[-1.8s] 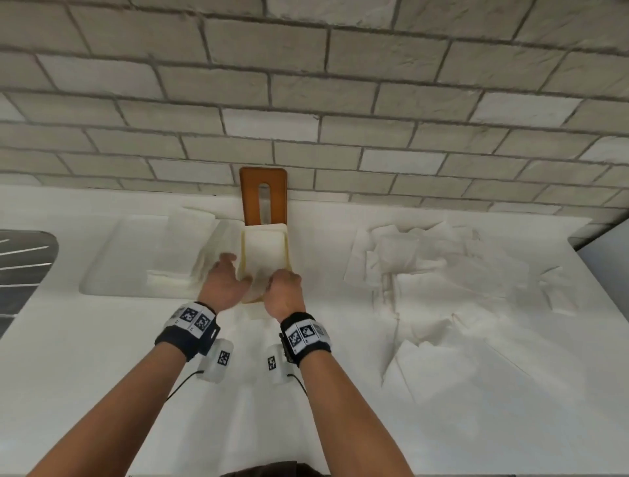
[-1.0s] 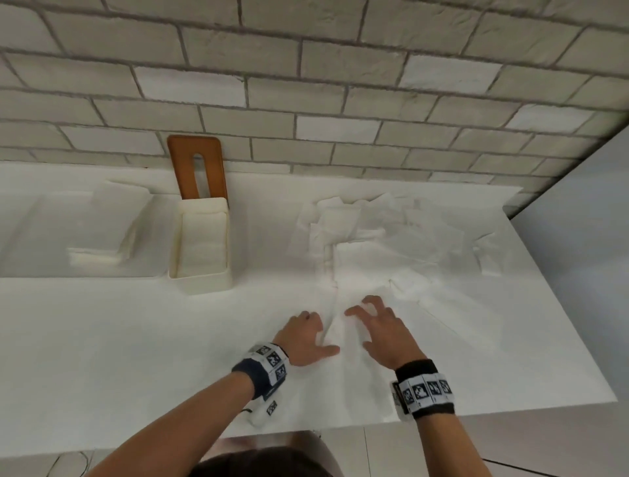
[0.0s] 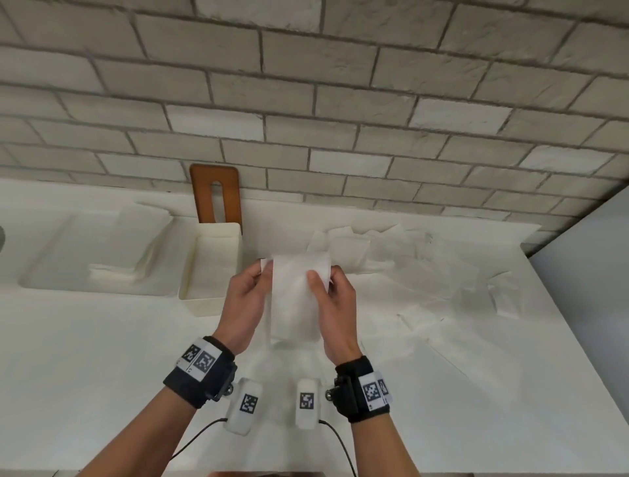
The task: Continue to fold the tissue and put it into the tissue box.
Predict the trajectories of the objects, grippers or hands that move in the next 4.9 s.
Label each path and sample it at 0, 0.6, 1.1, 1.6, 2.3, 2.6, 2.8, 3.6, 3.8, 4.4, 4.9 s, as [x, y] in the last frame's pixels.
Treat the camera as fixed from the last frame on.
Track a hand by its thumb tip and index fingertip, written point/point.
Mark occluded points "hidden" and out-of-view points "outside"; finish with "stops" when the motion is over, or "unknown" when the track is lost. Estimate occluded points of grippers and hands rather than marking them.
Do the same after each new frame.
white tissue: [297, 297] [241, 271] [221, 254] [211, 257] [213, 269] [213, 269] [213, 269] [213, 269] [213, 269] [213, 269] hidden
white tissue: hidden hidden hidden hidden hidden [326, 353] [343, 360] [314, 318] [282, 285] [94, 216] [170, 201]
white tissue: hidden hidden hidden hidden hidden hidden [384, 351] [373, 310] [353, 299] [215, 217] [201, 269]
left hand: [271, 262]/[287, 263] [204, 237]/[226, 237] [202, 222]/[195, 209] [194, 243]/[196, 222] [265, 298]/[266, 289] [326, 362]/[336, 336] [329, 348]/[339, 336] [299, 288]/[298, 304] [273, 270]/[272, 270] [103, 182]/[96, 189] [171, 224]/[173, 209]
right hand: [313, 273]/[313, 276] [249, 254]/[260, 257] [233, 247]/[258, 234] [217, 275]/[222, 269] [346, 351]/[321, 325] [373, 361]/[365, 333] [378, 375]/[385, 343] [388, 304]/[392, 301] [352, 295]/[356, 285] [206, 243]/[205, 245] [204, 274]/[207, 269]

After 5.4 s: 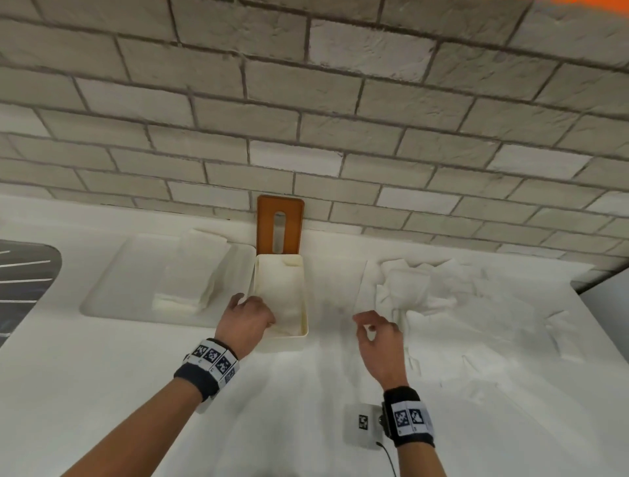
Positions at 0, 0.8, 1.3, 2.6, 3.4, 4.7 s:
white tissue: hidden [346, 336] [283, 278] [285, 269] hidden hidden
white tissue: hidden hidden hidden hidden [317, 300] [407, 334]
left hand: [260, 324]/[269, 324] [338, 335]/[332, 328] [282, 252]/[285, 234] [333, 302]/[330, 286] [311, 271]/[300, 272] [385, 312]/[394, 322]
right hand: [360, 328]/[352, 319] [362, 328]/[355, 335] [296, 314]/[290, 308] [416, 305]/[415, 302] [410, 276]/[409, 267] [418, 322]/[418, 285]

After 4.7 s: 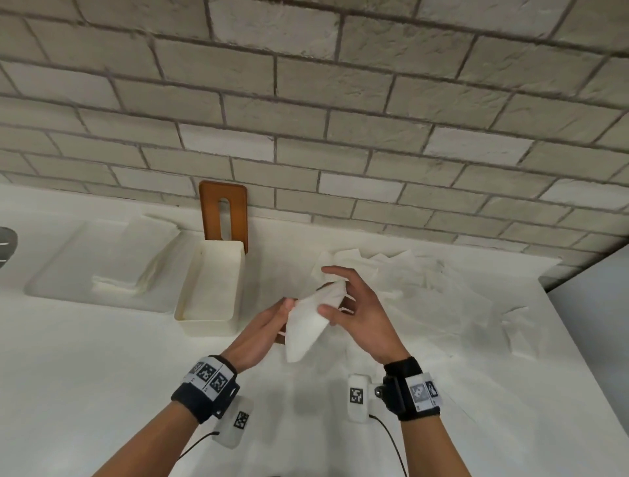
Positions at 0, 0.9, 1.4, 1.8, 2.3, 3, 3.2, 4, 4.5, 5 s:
white tissue: [311, 320] [222, 277] [205, 270] [212, 268] [213, 287] stops
white tissue: hidden hidden hidden hidden hidden [413, 361] [424, 344] hidden hidden hidden
white tissue: hidden hidden hidden hidden [476, 413] [499, 394] [538, 394] [498, 386] [443, 409] outside
left hand: [290, 297]/[308, 308] [190, 254]/[217, 256] [201, 253]/[195, 243] [205, 306]/[217, 278] [302, 344]/[305, 336] [400, 376]/[402, 366] [418, 341]/[415, 336] [454, 330]/[449, 332] [404, 382]/[382, 351] [335, 470]/[329, 455]
right hand: [321, 308]/[326, 270] [238, 269]/[243, 270] [220, 289]/[214, 285] [212, 301]/[221, 290] [350, 348]/[348, 341] [493, 413]/[504, 406] [531, 402]/[541, 412] [472, 391]/[478, 373] [437, 436]/[436, 418] outside/[419, 462]

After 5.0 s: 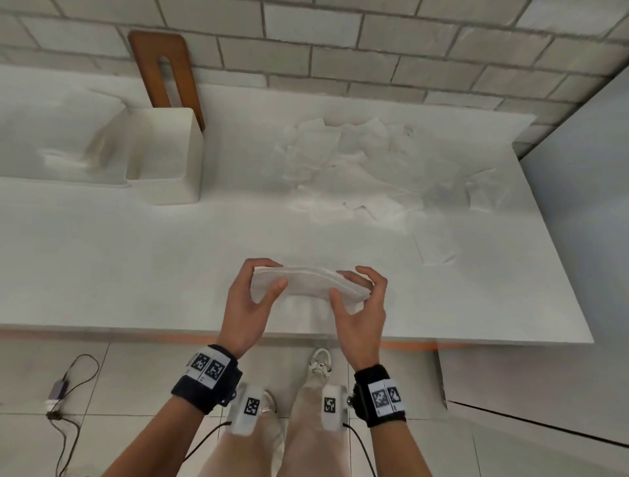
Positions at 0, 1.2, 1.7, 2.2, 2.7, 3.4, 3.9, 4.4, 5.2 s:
white tissue: [310, 282] [296, 266] [136, 116] [149, 129] [161, 138] stops
white tissue: hidden hidden hidden hidden hidden [339, 152] [313, 181] [299, 179] [176, 119]
white tissue: hidden hidden hidden hidden hidden hidden [377, 165] [352, 135] [200, 144]
left hand: [283, 280]/[276, 268] [276, 266]/[268, 258] [115, 79]/[112, 52] [150, 143]/[160, 136] [191, 143]/[192, 124] [327, 178]/[303, 142] [294, 152]/[305, 171] [276, 148]/[294, 154] [174, 115]/[201, 130]
right hand: [335, 292]/[358, 271] [325, 289]/[312, 275] [165, 179]/[144, 160] [137, 165]/[134, 166] [295, 197]/[291, 181] [353, 149]/[350, 141] [368, 175]/[380, 162] [368, 126]/[377, 126] [217, 120]/[205, 89]

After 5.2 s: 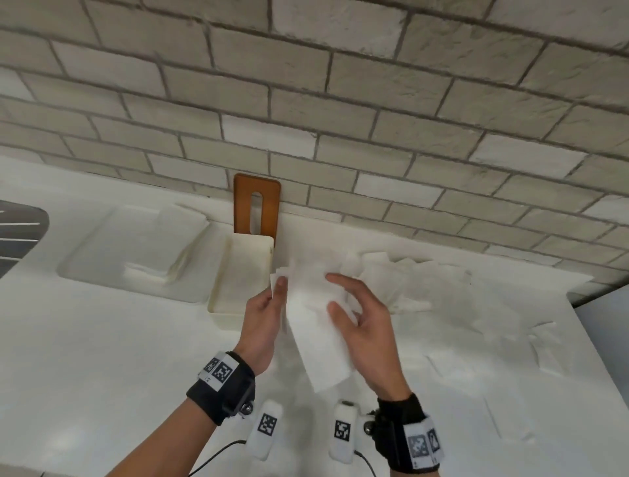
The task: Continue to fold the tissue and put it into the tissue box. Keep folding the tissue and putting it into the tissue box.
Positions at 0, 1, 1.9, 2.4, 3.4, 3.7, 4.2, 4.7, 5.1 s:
white tissue: [317, 328] [240, 271] [248, 267] [248, 267] [248, 267] [248, 267] hidden hidden hidden
white tissue: hidden hidden hidden [362, 327] [292, 287] hidden hidden hidden hidden
white tissue: hidden hidden hidden hidden [349, 302] [300, 305] [256, 278] [236, 255] [243, 268]
left hand: [284, 279]/[302, 289] [227, 237]/[240, 237] [268, 274]/[272, 256] [378, 354]/[358, 303] [279, 266]/[293, 272] [270, 271]/[293, 275] [246, 259]/[264, 262] [229, 236]/[221, 216] [239, 294]/[247, 271]
right hand: [335, 303]/[331, 277] [251, 295]/[273, 278] [367, 327]/[351, 299] [375, 323]/[379, 319] [361, 276]/[358, 279] [313, 276]/[314, 273] [274, 272]/[280, 264] [247, 288]/[244, 277] [265, 295]/[259, 282]

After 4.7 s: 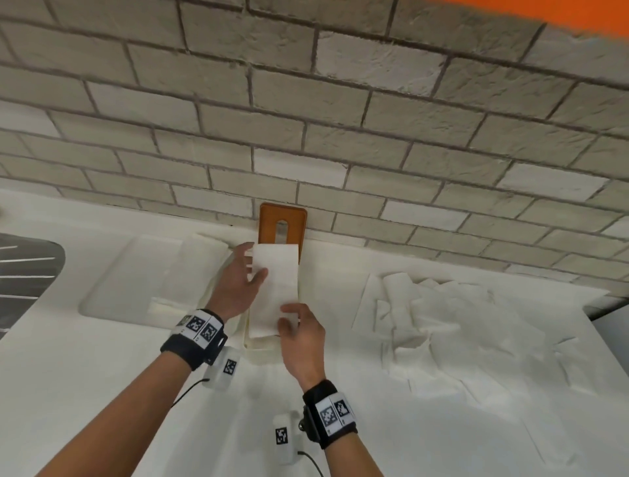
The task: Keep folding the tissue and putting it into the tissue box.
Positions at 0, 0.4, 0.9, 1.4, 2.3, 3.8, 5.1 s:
white tissue: [274, 289] [279, 301] [283, 310] [283, 310] hidden hidden hidden
white tissue: hidden hidden hidden [400, 354] [290, 301] [213, 281] [274, 296]
white tissue: hidden hidden hidden [422, 293] [411, 310] [271, 306] hidden
left hand: [264, 269]/[254, 248] [273, 327]/[277, 301] [367, 356]/[362, 330] [380, 335]/[377, 326] [283, 288]/[266, 269] [207, 267]/[202, 257] [334, 356]/[326, 310]
right hand: [285, 321]/[281, 310] [304, 329]/[296, 314] [411, 347]/[409, 343] [425, 290]/[429, 285] [430, 283]/[420, 271] [280, 317]/[285, 292] [317, 329]/[330, 334]

